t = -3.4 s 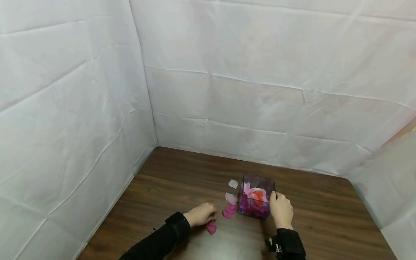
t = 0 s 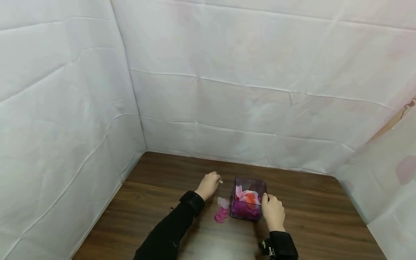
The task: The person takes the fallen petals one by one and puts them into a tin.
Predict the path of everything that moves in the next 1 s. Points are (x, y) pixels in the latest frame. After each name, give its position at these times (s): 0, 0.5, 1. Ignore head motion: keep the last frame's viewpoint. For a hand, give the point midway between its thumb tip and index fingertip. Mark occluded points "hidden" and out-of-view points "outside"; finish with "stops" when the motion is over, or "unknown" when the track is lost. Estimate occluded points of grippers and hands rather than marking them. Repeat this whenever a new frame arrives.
white petal: (220, 181) (253, 188) hidden
left hand: (222, 183) (254, 188) (253, 185)

